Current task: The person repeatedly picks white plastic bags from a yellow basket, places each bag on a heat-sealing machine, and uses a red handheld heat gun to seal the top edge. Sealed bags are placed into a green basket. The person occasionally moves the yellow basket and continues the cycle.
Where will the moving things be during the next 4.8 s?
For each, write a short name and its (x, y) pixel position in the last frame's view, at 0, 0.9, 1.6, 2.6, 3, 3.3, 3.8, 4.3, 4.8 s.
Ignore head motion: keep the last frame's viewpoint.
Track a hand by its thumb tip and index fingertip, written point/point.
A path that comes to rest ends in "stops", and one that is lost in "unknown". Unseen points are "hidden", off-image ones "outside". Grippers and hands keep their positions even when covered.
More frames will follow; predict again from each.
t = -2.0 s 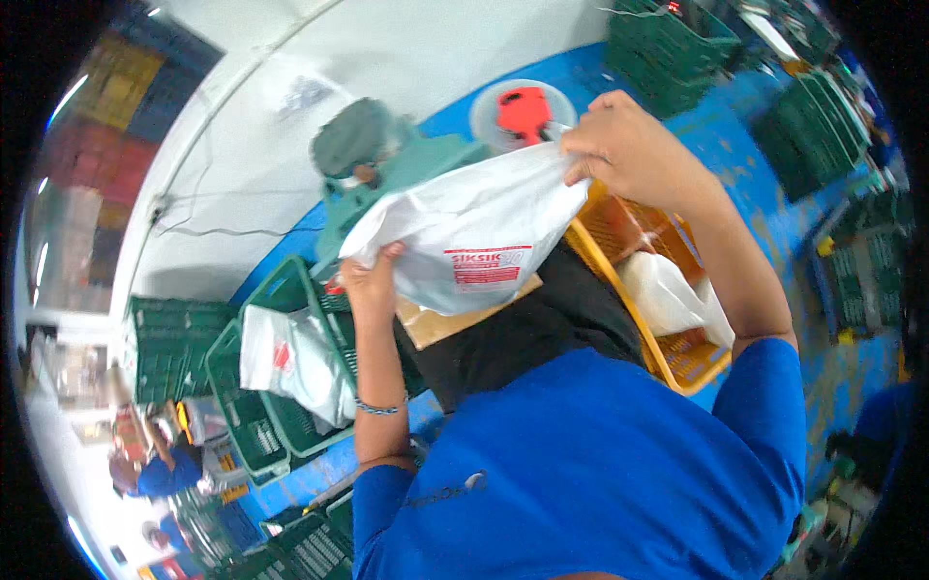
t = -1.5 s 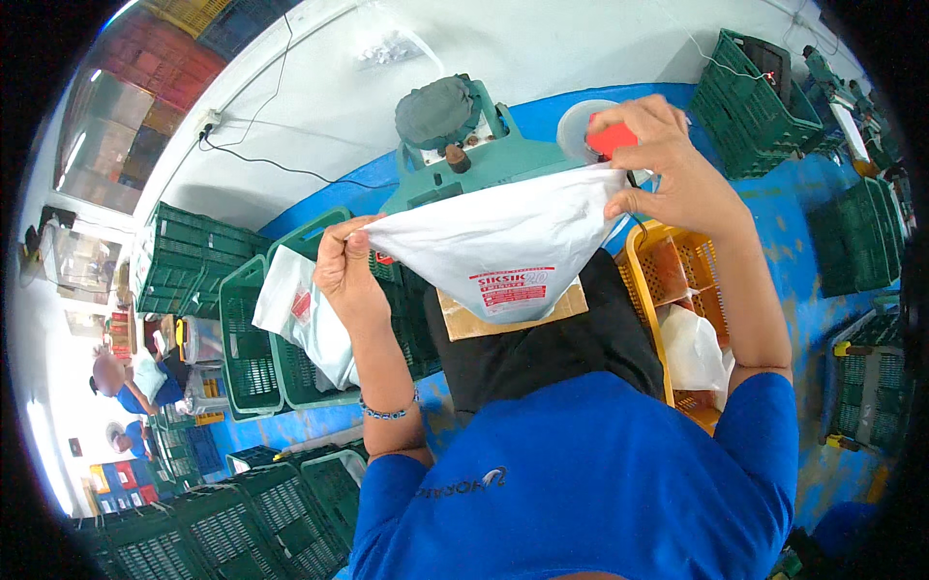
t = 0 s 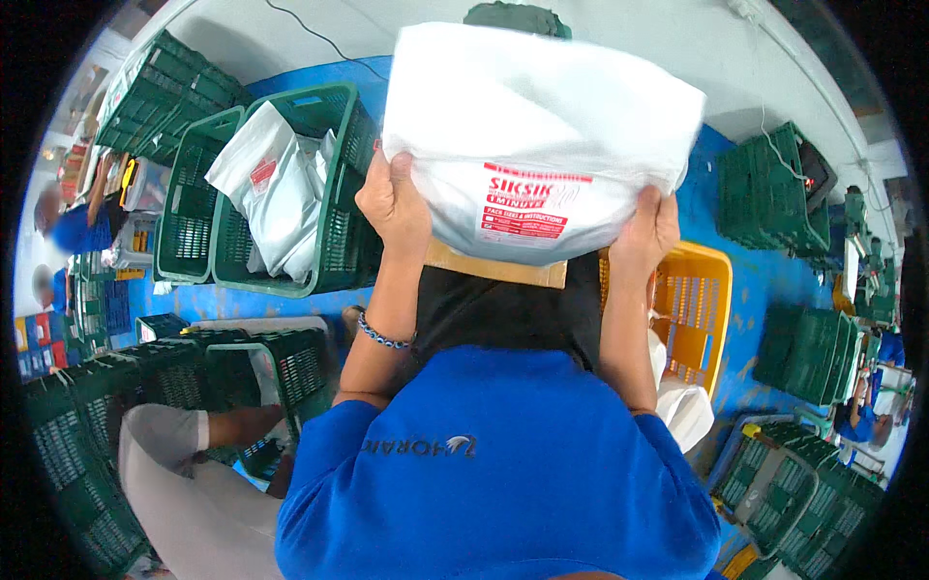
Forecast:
white plastic bag with red print: (530, 152) (511, 202) (499, 221) (505, 215) (505, 215) (506, 218) (508, 213) stops
red handheld label gun: (652, 147) (652, 147) (652, 147) (652, 147) (652, 147) (653, 149) (645, 265) (624, 299) (664, 158)
left hand: (406, 156)/(409, 146) (433, 161)/(438, 163) (427, 160)/(432, 165) (423, 211)/(426, 204) (423, 192)/(425, 186) (429, 194)/(430, 187) (435, 182)/(440, 178) (434, 176)/(441, 177) (440, 201)/(440, 194)
right hand: (640, 189)/(632, 177) (595, 183)/(588, 181) (581, 177)/(574, 182) (595, 208)/(590, 216) (652, 171)/(660, 179) (634, 176)/(654, 181) (608, 299)/(615, 286) (623, 347)/(637, 309) (646, 182)/(673, 186)

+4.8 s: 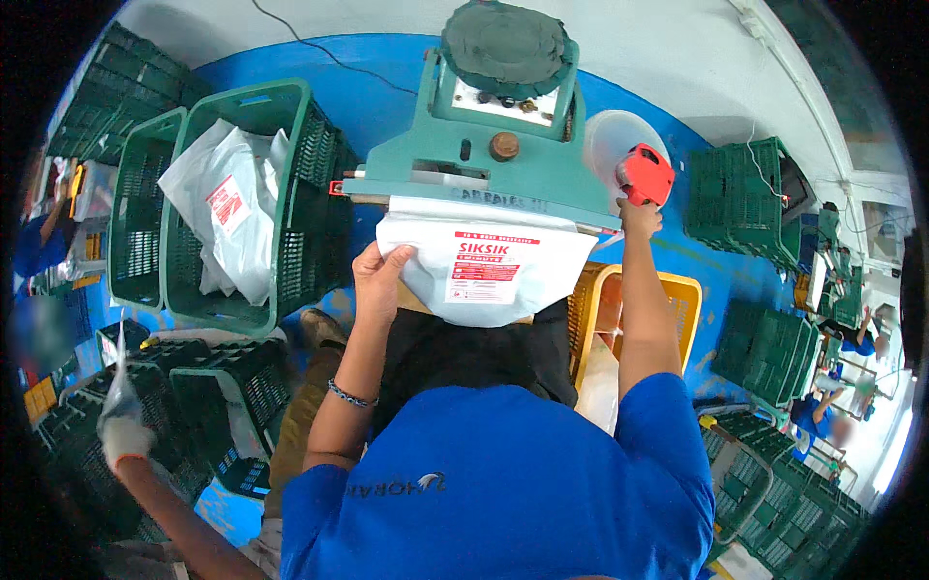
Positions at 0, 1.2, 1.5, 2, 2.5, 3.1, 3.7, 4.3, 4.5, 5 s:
white plastic bag with red print: (486, 261) (473, 264) (468, 262) (462, 258) (463, 248) (469, 247) (468, 243) (472, 251) (470, 247) (467, 283)
left hand: (407, 248)/(407, 237) (463, 318)/(450, 288) (460, 322)/(447, 296) (453, 322)/(445, 297) (456, 316)/(453, 290) (461, 313)/(455, 283) (458, 314)/(449, 282) (376, 175)/(378, 166) (379, 176)/(389, 168) (345, 273)/(329, 273)
right hand: (623, 201)/(651, 206) (494, 323)/(516, 287) (495, 328)/(510, 294) (494, 330)/(510, 293) (493, 323)/(521, 280) (520, 296)/(532, 266) (581, 204)/(566, 198) (555, 254)/(546, 248) (550, 251)/(540, 243) (557, 304)/(546, 287)

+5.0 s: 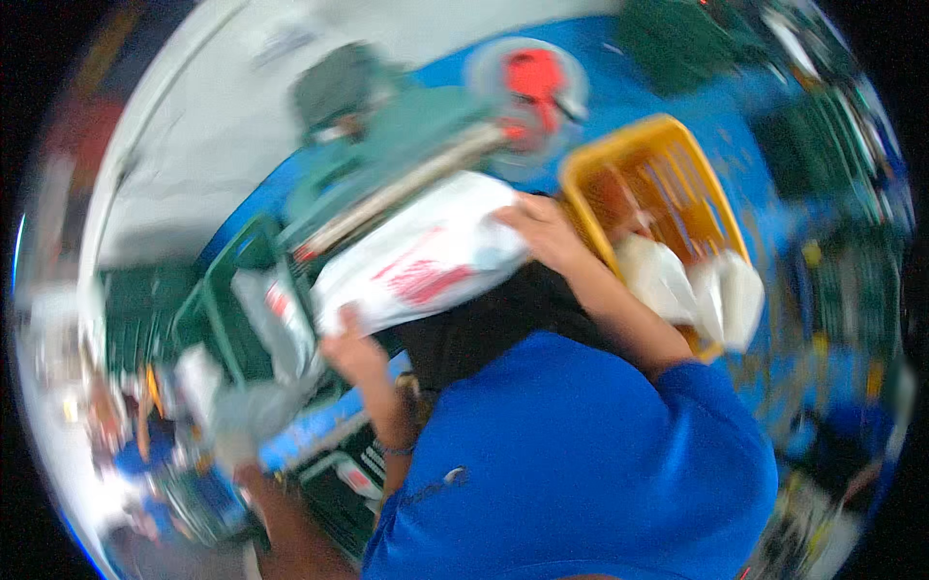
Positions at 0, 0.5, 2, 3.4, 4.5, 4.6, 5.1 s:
white plastic bag with red print: (424, 254) (224, 329) hidden hidden hidden hidden hidden
white plastic bag with red print: (656, 280) (651, 275) (478, 164) (362, 218) (397, 163) (395, 154) (443, 222)
left hand: (338, 304)/(336, 315) (152, 359)/(149, 379) (430, 174)/(427, 172) (242, 261)/(215, 264) (318, 259)/(322, 248) (312, 260)/(315, 251) (379, 255)/(370, 249)
right hand: (499, 216)/(487, 212) (652, 268)/(679, 262) (618, 165)/(606, 140) (446, 84)/(455, 38) (483, 125)/(479, 120) (485, 122)/(484, 115) (477, 188)/(476, 192)

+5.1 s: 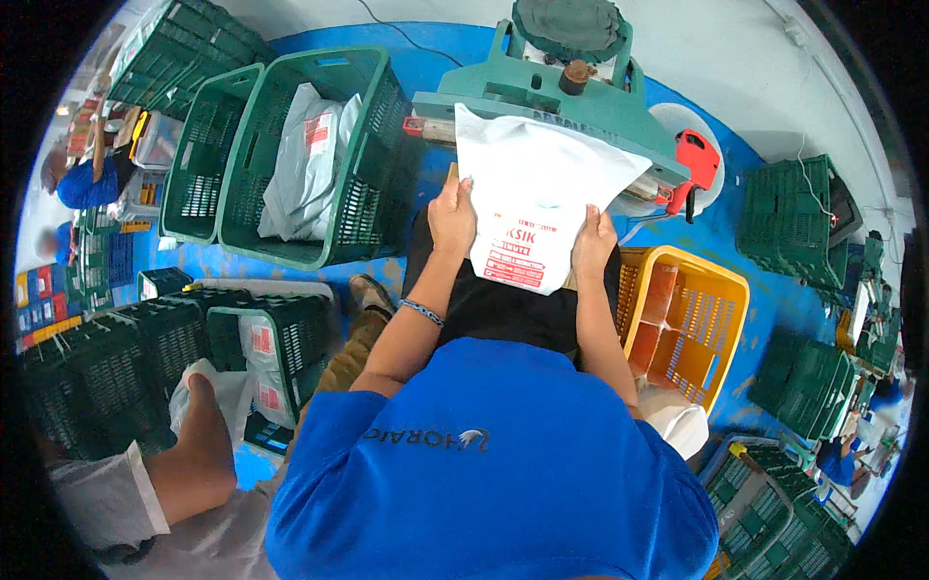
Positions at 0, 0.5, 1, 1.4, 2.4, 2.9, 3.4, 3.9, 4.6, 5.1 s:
white plastic bag with red print: (534, 200) (548, 202) (535, 192) (527, 203) (538, 211) (534, 199) (539, 201) (541, 201) (528, 228) (528, 230)
red handheld label gun: (695, 162) (695, 162) (695, 162) (695, 162) (695, 162) (693, 164) (725, 249) (579, 334) (695, 163) (693, 158)
left hand: (467, 182)/(460, 168) (480, 190)/(482, 186) (461, 122)/(462, 129) (461, 131)/(461, 131) (452, 179)/(455, 178) (453, 144)/(456, 148) (457, 139)/(460, 142) (461, 133)/(461, 134) (496, 263)/(473, 225) (498, 271)/(480, 242)
right hand: (593, 205)/(585, 205) (608, 214)/(601, 211) (630, 163)/(625, 167) (617, 168)/(617, 169) (618, 229)/(613, 231) (666, 194)/(696, 199) (671, 280)/(685, 267) (601, 379)/(611, 366) (674, 188)/(701, 195) (594, 280)/(629, 251)

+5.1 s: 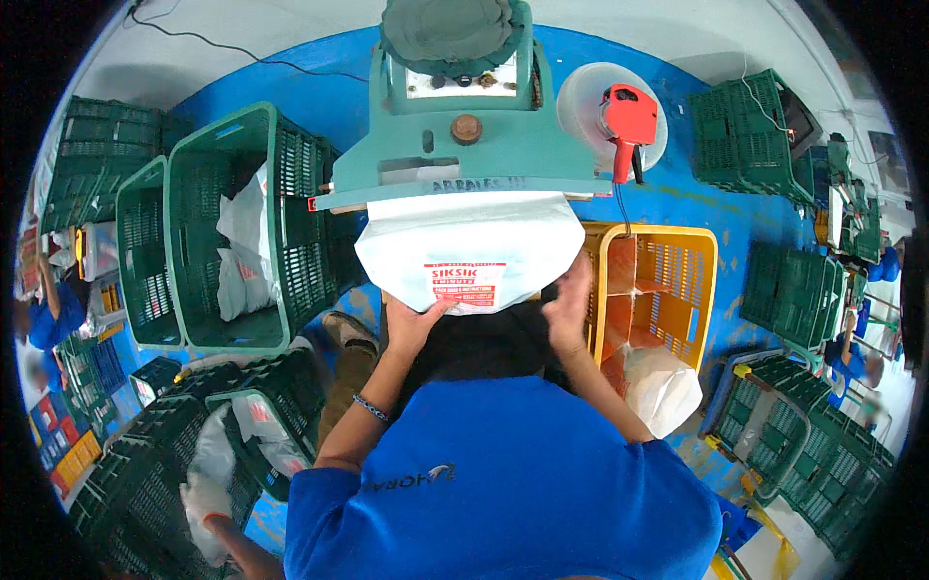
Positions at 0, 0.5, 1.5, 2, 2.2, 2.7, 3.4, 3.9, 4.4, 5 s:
white plastic bag with red print: (469, 252) (473, 249) (471, 249) (470, 246) (468, 245) (460, 234) (460, 225) (466, 244) (463, 241) (362, 270)
left hand: (450, 303)/(425, 278) (457, 302)/(431, 274) (456, 308)/(432, 276) (456, 306)/(429, 268) (458, 301)/(434, 266) (454, 293)/(429, 259) (454, 290)/(424, 254) (345, 226)/(343, 198) (339, 205)/(351, 192) (240, 290)/(223, 261)
right hand: (543, 302)/(576, 253) (488, 306)/(504, 263) (487, 308)/(501, 268) (486, 307)/(503, 263) (487, 306)/(504, 257) (554, 283)/(562, 258) (563, 170)/(546, 160) (547, 238)/(543, 223) (544, 237)/(535, 227) (601, 294)/(601, 275)

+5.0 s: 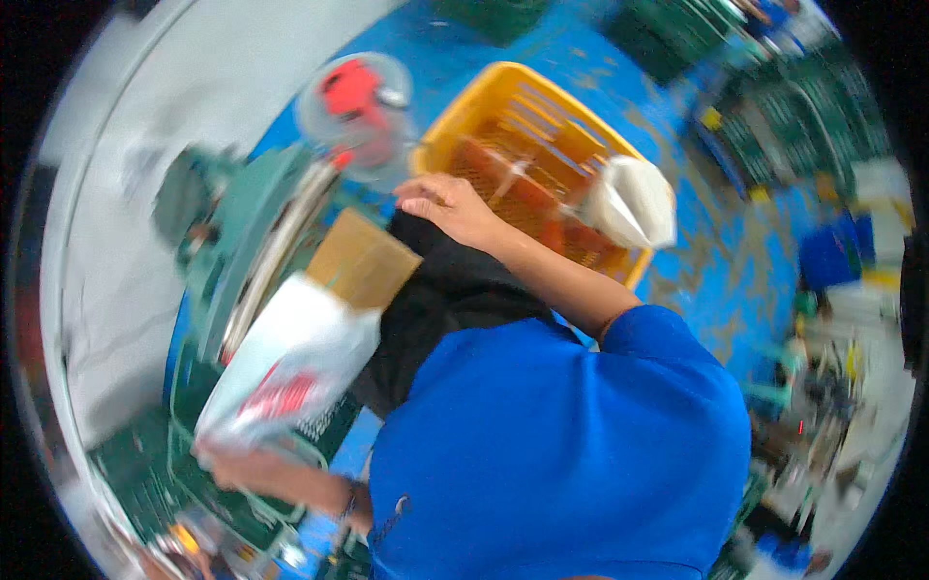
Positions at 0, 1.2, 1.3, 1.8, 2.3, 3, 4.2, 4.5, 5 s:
white plastic bag with red print: (633, 203) (622, 104) (547, 105) (294, 270) (273, 275) (322, 227) (375, 260) (342, 260) (330, 271)
left hand: (229, 439)/(209, 430) (631, 179)/(623, 113) (579, 139)/(563, 103) (174, 361)/(173, 352) (132, 447)/(136, 422) (234, 331)/(226, 322) (300, 323)/(306, 321) (271, 333)/(276, 328) (248, 333)/(255, 335)
right hand: (412, 208)/(404, 197) (612, 55)/(669, 71) (513, 33)/(564, 48) (294, 209)/(299, 190) (273, 188)/(277, 156) (315, 196)/(312, 193) (347, 228)/(359, 235) (328, 215)/(336, 211) (317, 207)/(324, 214)

